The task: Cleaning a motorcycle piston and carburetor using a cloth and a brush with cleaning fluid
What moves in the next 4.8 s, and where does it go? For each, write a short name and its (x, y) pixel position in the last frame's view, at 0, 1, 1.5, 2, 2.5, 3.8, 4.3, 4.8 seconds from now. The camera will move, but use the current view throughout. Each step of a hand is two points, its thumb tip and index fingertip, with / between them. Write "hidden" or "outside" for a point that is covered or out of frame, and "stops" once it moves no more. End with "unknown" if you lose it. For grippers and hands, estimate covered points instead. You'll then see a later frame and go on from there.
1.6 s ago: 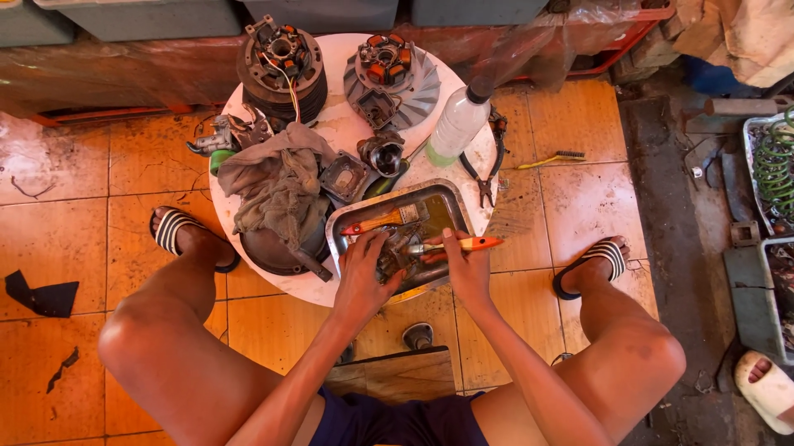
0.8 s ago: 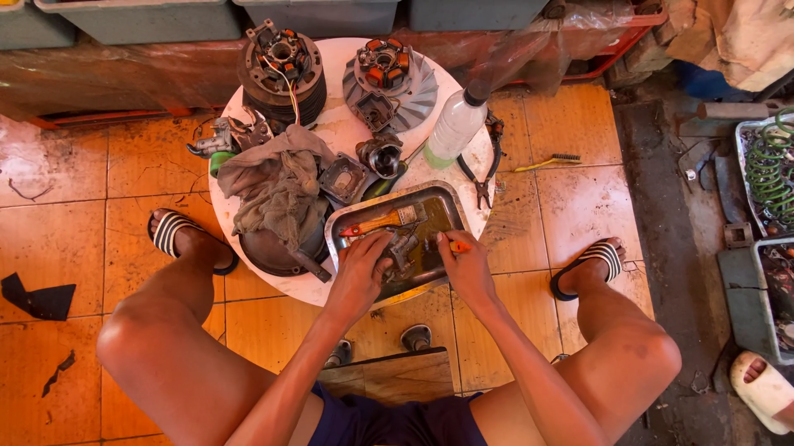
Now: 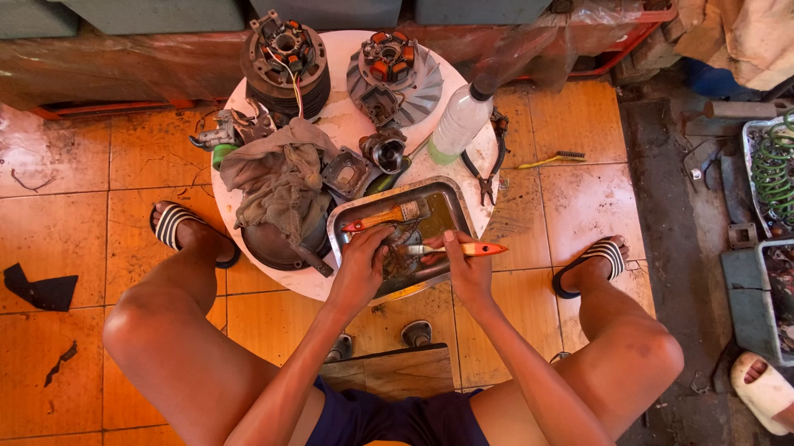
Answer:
orange-handled paintbrush: (457, 249) (455, 243) (457, 241) (453, 237) (458, 245) (458, 251) (447, 276) (457, 282)
left hand: (387, 248)/(396, 230) (392, 254)/(392, 229) (390, 254)/(391, 233) (392, 254)/(387, 236) (391, 255)/(386, 238) (392, 251)/(382, 248) (393, 246)/(390, 252) (395, 249)/(392, 252)
right hand: (444, 233)/(431, 249) (441, 228)/(431, 240) (443, 225)/(431, 236) (446, 222)/(434, 234) (457, 226)/(441, 242) (453, 233)/(438, 249) (422, 267)/(420, 268) (435, 262)/(428, 265)

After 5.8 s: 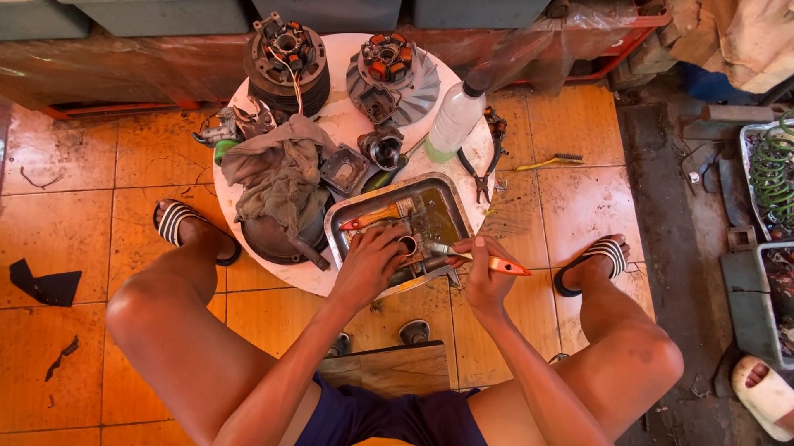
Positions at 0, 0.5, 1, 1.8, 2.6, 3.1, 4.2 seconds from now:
orange-handled paintbrush: (474, 258) (475, 259) (470, 246) (455, 239) (458, 218) (458, 217) (440, 209)
right hand: (478, 239)/(456, 254) (468, 237)/(450, 248) (467, 228)/(449, 237) (436, 219)/(426, 227) (459, 199)/(440, 213) (453, 196)/(438, 209) (425, 201)/(417, 194)

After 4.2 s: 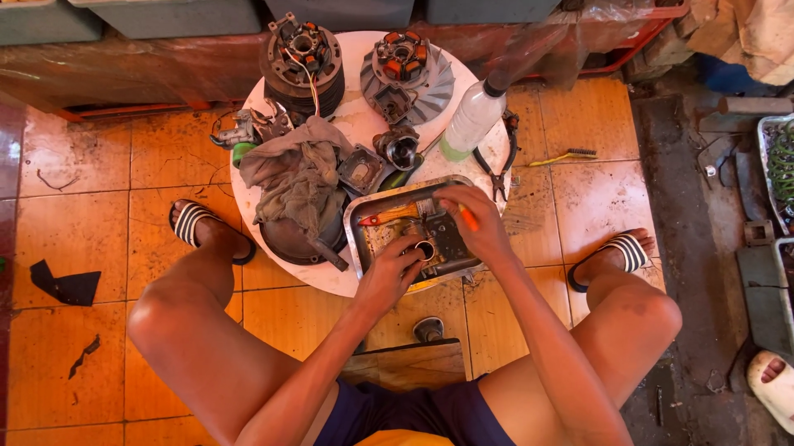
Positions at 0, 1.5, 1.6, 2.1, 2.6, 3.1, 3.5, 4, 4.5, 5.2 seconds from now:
orange-handled paintbrush: (459, 211) (440, 214) (440, 214) (442, 214) (473, 232) (490, 232) (490, 235) (491, 238) (477, 240) (474, 292)
left hand: (422, 263)/(425, 259) (422, 262)/(427, 258) (422, 262)/(427, 258) (424, 262)/(427, 258) (425, 260)/(423, 257) (428, 261)/(421, 235) (426, 259)/(430, 236) (424, 261)/(420, 238) (420, 259)/(410, 237) (393, 242)/(400, 233)
right hand: (444, 202)/(436, 196) (429, 220)/(426, 215) (434, 221)/(425, 213) (433, 227)/(433, 214) (460, 226)/(461, 230) (472, 211)/(461, 236) (475, 216)/(464, 241) (471, 220)/(461, 243) (460, 234)/(461, 234) (484, 279)/(458, 275)

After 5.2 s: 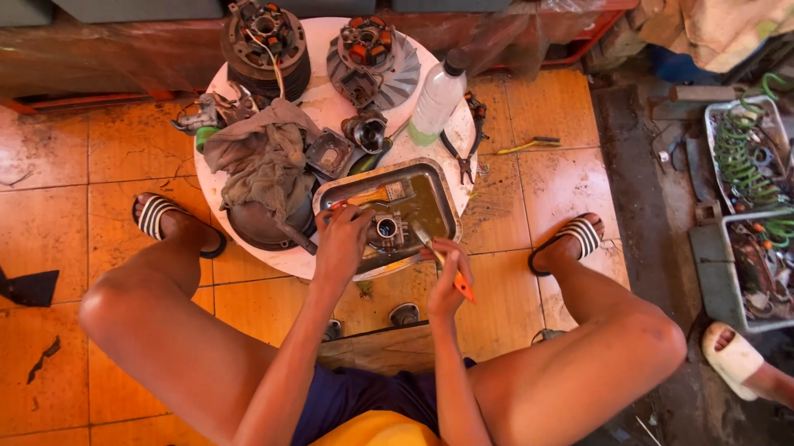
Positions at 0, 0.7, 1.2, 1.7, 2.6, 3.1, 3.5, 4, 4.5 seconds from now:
orange-handled paintbrush: (445, 264) (419, 286) (418, 288) (424, 273) (453, 262) (442, 255) (443, 267) (454, 261) (446, 266)
left hand: (367, 221)/(374, 213) (365, 240)/(371, 232) (368, 242)/(371, 233) (372, 243)/(373, 237) (373, 242)/(373, 237) (372, 244)/(372, 236) stops
right hand: (455, 251)/(430, 249) (421, 270)/(399, 274) (418, 271)/(396, 275) (426, 257)/(404, 266) (469, 250)/(439, 247) (438, 233)/(433, 237) (444, 252)/(424, 253) (458, 247)/(434, 254) (455, 252)/(431, 264)

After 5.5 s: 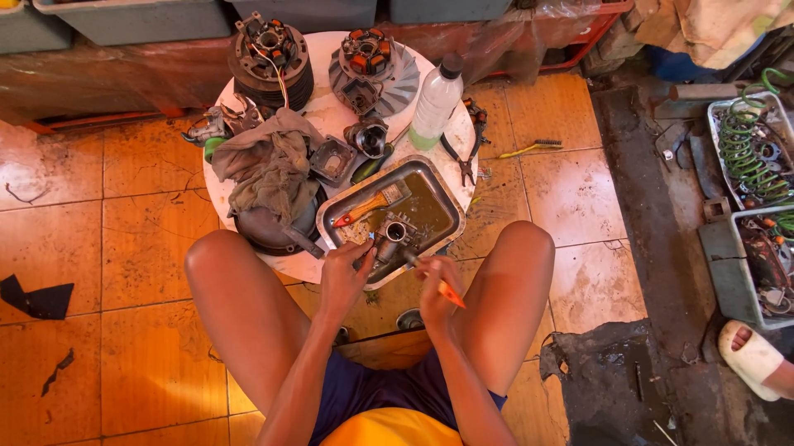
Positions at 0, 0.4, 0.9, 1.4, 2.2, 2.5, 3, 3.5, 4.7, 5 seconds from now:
orange-handled paintbrush: (434, 278) (429, 278) (436, 275) (446, 268) (427, 288) (423, 288) (421, 284) (425, 284) (451, 268) (443, 269)
right hand: (440, 262)/(419, 274) (433, 260)/(414, 267) (439, 259)/(419, 267) (446, 247)/(427, 254) (429, 270)/(408, 281) (430, 269)/(409, 281) (419, 266)/(401, 279) (430, 267)/(409, 278) (458, 253)/(432, 259) (458, 259)/(431, 268)

